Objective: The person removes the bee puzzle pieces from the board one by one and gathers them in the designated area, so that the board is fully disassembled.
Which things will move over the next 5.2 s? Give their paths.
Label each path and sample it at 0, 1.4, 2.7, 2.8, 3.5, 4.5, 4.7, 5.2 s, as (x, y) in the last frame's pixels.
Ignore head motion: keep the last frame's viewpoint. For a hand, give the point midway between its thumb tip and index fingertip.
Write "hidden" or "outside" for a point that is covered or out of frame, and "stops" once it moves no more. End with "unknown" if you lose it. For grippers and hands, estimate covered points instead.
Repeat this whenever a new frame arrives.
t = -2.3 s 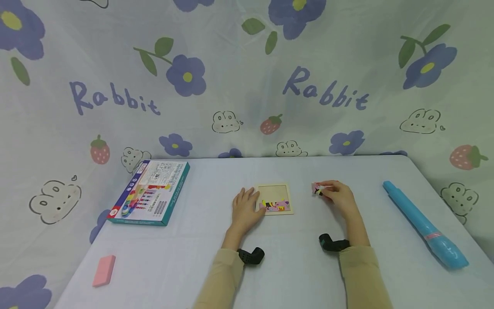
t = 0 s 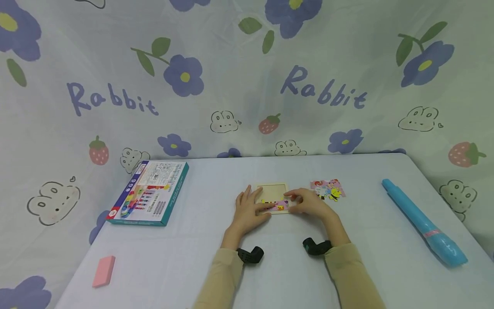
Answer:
pink corner puzzle piece with orange flower: (284, 205) (302, 193) (347, 200) stops
right hand: (283, 204) (300, 189) (347, 196) (346, 196) (345, 191) (278, 196) (274, 201) (272, 209)

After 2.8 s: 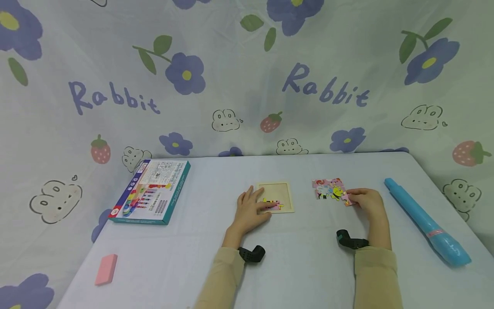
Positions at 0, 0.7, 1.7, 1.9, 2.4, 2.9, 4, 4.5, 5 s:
pink puzzle piece with bee stripes: (277, 206) (277, 206) (277, 206) (277, 206) (275, 206) (274, 205) (302, 192) (318, 193) (327, 195)
right hand: (348, 195) (347, 190) (280, 196) (276, 200) (273, 208) (273, 206) (302, 191) (320, 189) (328, 191)

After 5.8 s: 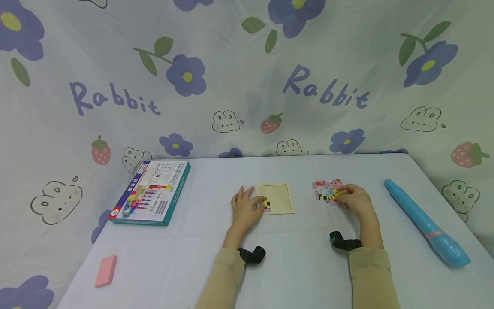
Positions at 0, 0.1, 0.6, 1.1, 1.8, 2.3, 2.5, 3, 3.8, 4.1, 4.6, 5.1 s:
pink corner puzzle piece with bee tail: (266, 206) (266, 206) (266, 206) (266, 206) (266, 206) (265, 206) (265, 206) (266, 206) (289, 197) (307, 195) (323, 203) hidden
right hand: (334, 195) (334, 192) (318, 186) (299, 189) (270, 205) (263, 206) (262, 207) (263, 207) (286, 194) (305, 191) (322, 202) unknown

